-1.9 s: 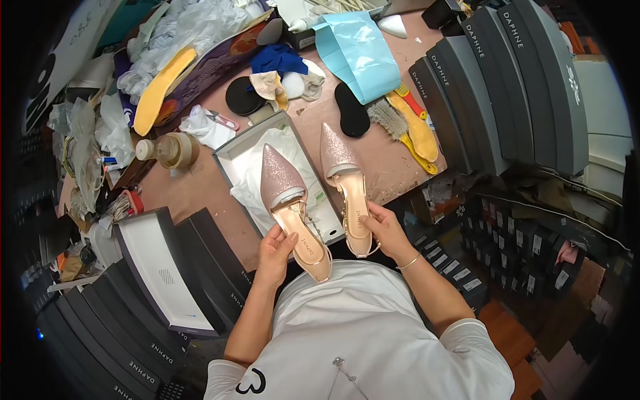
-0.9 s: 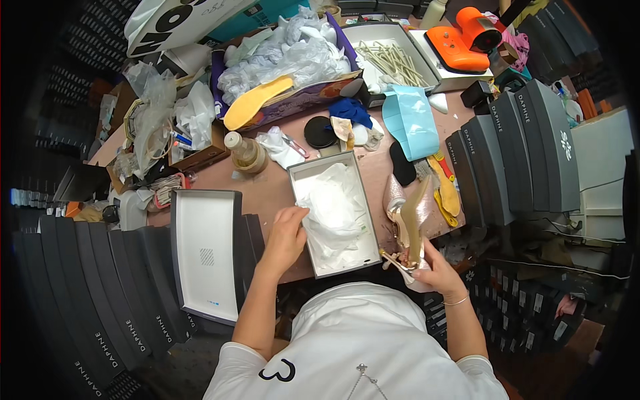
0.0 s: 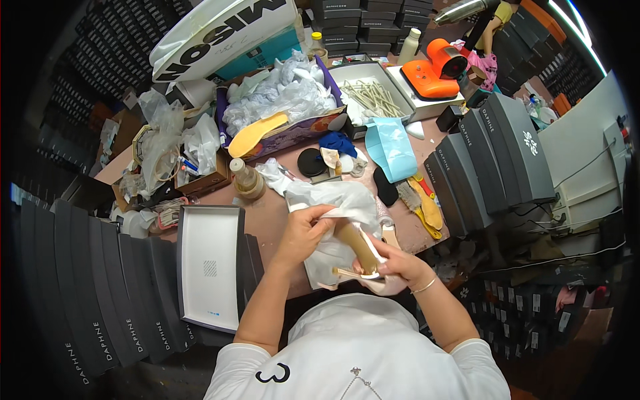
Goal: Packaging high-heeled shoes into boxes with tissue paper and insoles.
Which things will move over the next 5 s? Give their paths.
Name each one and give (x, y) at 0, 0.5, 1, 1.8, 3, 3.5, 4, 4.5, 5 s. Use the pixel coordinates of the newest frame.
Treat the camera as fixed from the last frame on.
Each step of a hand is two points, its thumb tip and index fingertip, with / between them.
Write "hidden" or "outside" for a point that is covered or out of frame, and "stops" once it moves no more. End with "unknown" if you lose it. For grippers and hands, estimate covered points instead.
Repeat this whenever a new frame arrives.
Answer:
pink glitter high-heeled shoe: (358, 245) (371, 250) (358, 258) (325, 256) (320, 263) (302, 257) (338, 230) hidden hidden
white tissue shoe bag: (335, 208) (346, 219) (349, 208) (322, 256) (308, 257) (255, 270) (328, 241) (427, 227) (266, 178)
white tissue shoe bag: hidden (312, 218) (312, 218) (312, 218) (312, 218) (312, 218) (312, 218) (312, 218) (318, 243)
left hand: (334, 214)/(336, 208) (337, 220)/(336, 213) (340, 262)/(348, 250) (296, 249)/(302, 246) (296, 265)/(301, 262) (272, 294)/(278, 280) (319, 250)/(335, 242) (337, 240)/(337, 226) (239, 194)/(239, 184)
right hand: (378, 269)/(353, 239) (411, 263)/(373, 259) (361, 258)/(348, 244) (338, 264)/(339, 246) (365, 220)/(362, 213) (329, 194)/(321, 186) (373, 288)/(373, 288) (419, 252)/(421, 236) (327, 266)/(336, 255)

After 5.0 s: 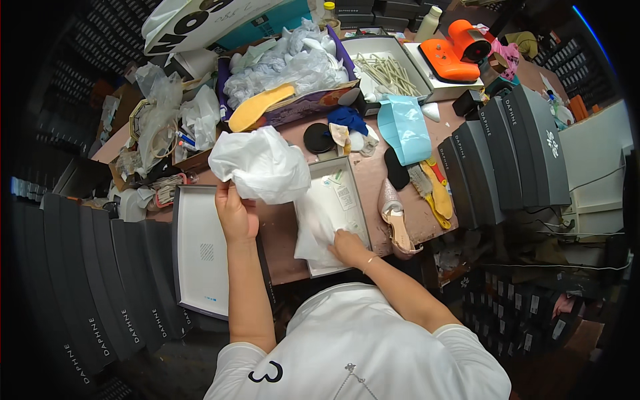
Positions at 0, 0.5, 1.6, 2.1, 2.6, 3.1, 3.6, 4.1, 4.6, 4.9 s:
pink glitter high-heeled shoe: (396, 218) (396, 218) (387, 289) (365, 253) (360, 247) (365, 243) hidden hidden hidden hidden
white tissue shoe bag: (260, 166) (295, 267) stops
white tissue shoe bag: (320, 228) (329, 198) (352, 232) (305, 212) (350, 239) (363, 258) (345, 248) (347, 236) (346, 250) (339, 251)
left hand: (235, 176)/(236, 164) (315, 207)/(298, 176) (343, 191)/(346, 183) (338, 224)/(344, 213) (386, 274)/(404, 263) (388, 296)/(407, 283) (316, 231)/(332, 226) (327, 249)/(339, 248) (340, 267)/(350, 265) (324, 266)/(347, 267)
right hand: (329, 250)/(338, 238) (342, 210)/(336, 207) (470, 295)/(420, 294) (437, 237)/(394, 240) (398, 245)/(379, 226) (371, 250)/(373, 223) (329, 256)/(330, 243) (359, 285)/(357, 265) (378, 234)/(375, 200) (359, 220)/(350, 205)

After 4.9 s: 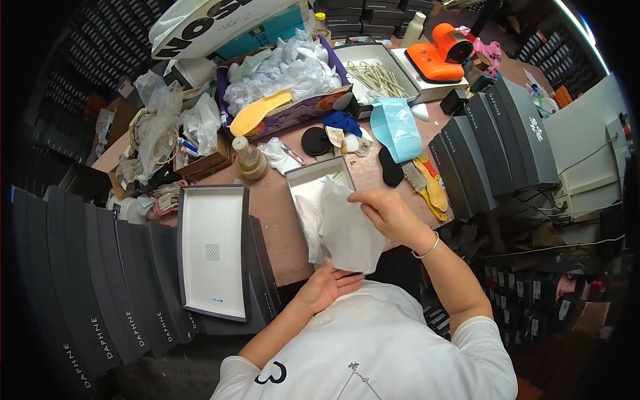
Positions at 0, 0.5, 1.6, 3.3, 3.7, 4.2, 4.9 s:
gray shoebox base: (323, 210) (323, 210) (312, 238) (482, 354) (482, 354) (482, 354) hidden
gray shoebox lid with white logo: (214, 252) (214, 252) (348, 210) (488, 368) (488, 368) (488, 368) hidden
gray shoebox base: hidden hidden hidden (263, 322) (188, 271) (249, 271) (360, 261)
gray Daphne lid with green sticker inside: hidden hidden (221, 274) (221, 274) (205, 266) (275, 262) (341, 208)
left hand: (330, 259)/(352, 261) (326, 239)/(319, 206) (313, 231)/(305, 217) (321, 286)/(316, 270) (204, 289)/(182, 287) (256, 294)/(266, 285) (315, 237)/(323, 233)
right hand: (362, 208)/(353, 195) (438, 223)/(407, 215) (367, 217)/(379, 191) (460, 376)/(451, 376) (310, 294)/(309, 275) (316, 270)/(310, 245) (390, 195)/(370, 208)

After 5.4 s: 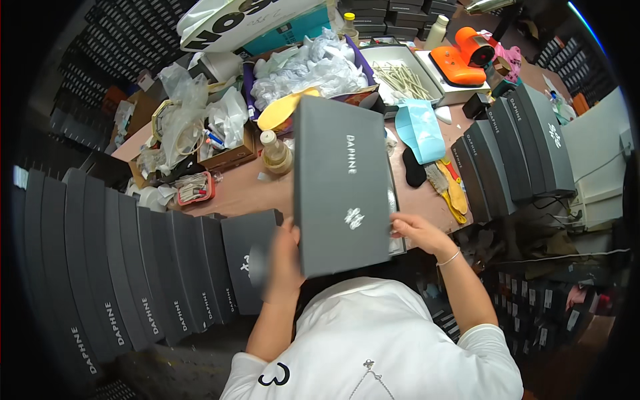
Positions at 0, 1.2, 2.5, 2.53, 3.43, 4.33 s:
gray shoebox base: (395, 215) (367, 202) stops
gray Daphne lid with green sticker inside: (342, 187) (267, 239) stops
silver high-heeled shoe: hidden (345, 210) (341, 239) (340, 239) (327, 223) (327, 239)
white toe insert: hidden hidden hidden hidden (344, 230) (323, 222)
left hand: (293, 234)/(303, 227) (357, 156)/(380, 180) (328, 224)/(341, 224) (329, 224)/(341, 224) (330, 222)/(332, 213) (320, 226)/(325, 222)
right hand: (394, 217)/(386, 217) (377, 178)/(377, 163) (338, 229)/(346, 222) (339, 230)/(347, 223) (365, 251)/(356, 237) (357, 223)/(353, 213)

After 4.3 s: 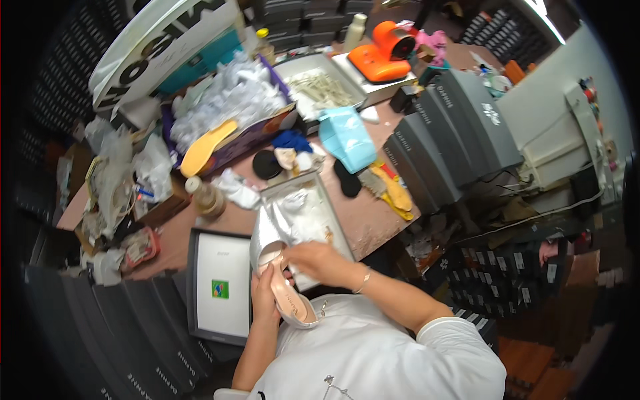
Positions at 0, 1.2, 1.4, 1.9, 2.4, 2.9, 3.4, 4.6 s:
silver high-heeled shoe: (279, 270) (291, 268) (288, 270) (226, 279) (211, 281) (211, 281) (211, 281) (257, 262)
silver high-heeled shoe: (323, 249) (323, 249) (323, 249) (323, 249) (282, 244) (282, 254) (309, 263) (309, 237)
crumpled tissue wad: (294, 203) (280, 253) (278, 255) (222, 263) (208, 266) (208, 266) (208, 266) hidden
crumpled tissue wad: hidden hidden hidden hidden (285, 242) (318, 234) (301, 243) (305, 230)
left hand: (267, 263)/(271, 256) (275, 256)/(286, 254) (269, 262)/(291, 261) (210, 270)/(225, 268) (265, 243)/(290, 236) (258, 246)/(295, 244) (287, 251)/(318, 259) (260, 262)/(266, 252)
right hand: (302, 252)/(295, 244) (288, 257)/(286, 242) (284, 262)/(278, 230) (307, 263)/(305, 231) (305, 277)/(313, 266) (318, 249)/(318, 235) (296, 250)/(299, 209) (313, 263)/(316, 229)

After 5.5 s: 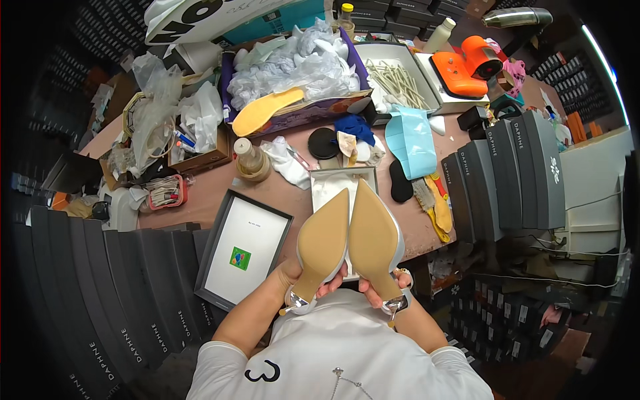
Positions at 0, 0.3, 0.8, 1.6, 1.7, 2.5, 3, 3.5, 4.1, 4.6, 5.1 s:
silver high-heeled shoe: (320, 248) (317, 236) (345, 259) (311, 247) (310, 244) (273, 266) (273, 282) (288, 281) (303, 278) stops
silver high-heeled shoe: (376, 245) (360, 233) (345, 228) stops
beige cleaning cloth: (347, 145) (347, 145) (347, 145) (369, 167) (357, 189) (245, 147) (258, 144) (290, 272) (302, 242) (299, 239) (294, 253)
left hand: (326, 251)/(343, 272) (321, 240)/(341, 243) (321, 234)/(344, 236) (292, 224)/(321, 219) (289, 220)/(319, 214) (245, 250)/(278, 241) (250, 260)/(277, 252) (270, 249)/(290, 247) (286, 239)/(311, 239) (286, 237)/(309, 236) (287, 243)/(307, 236)
right hand: (404, 284)/(361, 268) (373, 260)/(358, 234) (355, 242)/(352, 213) (371, 157)/(362, 150) (349, 189)/(343, 180) (257, 157)/(240, 137) (262, 155)/(258, 133) (296, 271)/(296, 261) (296, 279)/(298, 271) (299, 247)/(302, 240) (300, 252)/(304, 244)

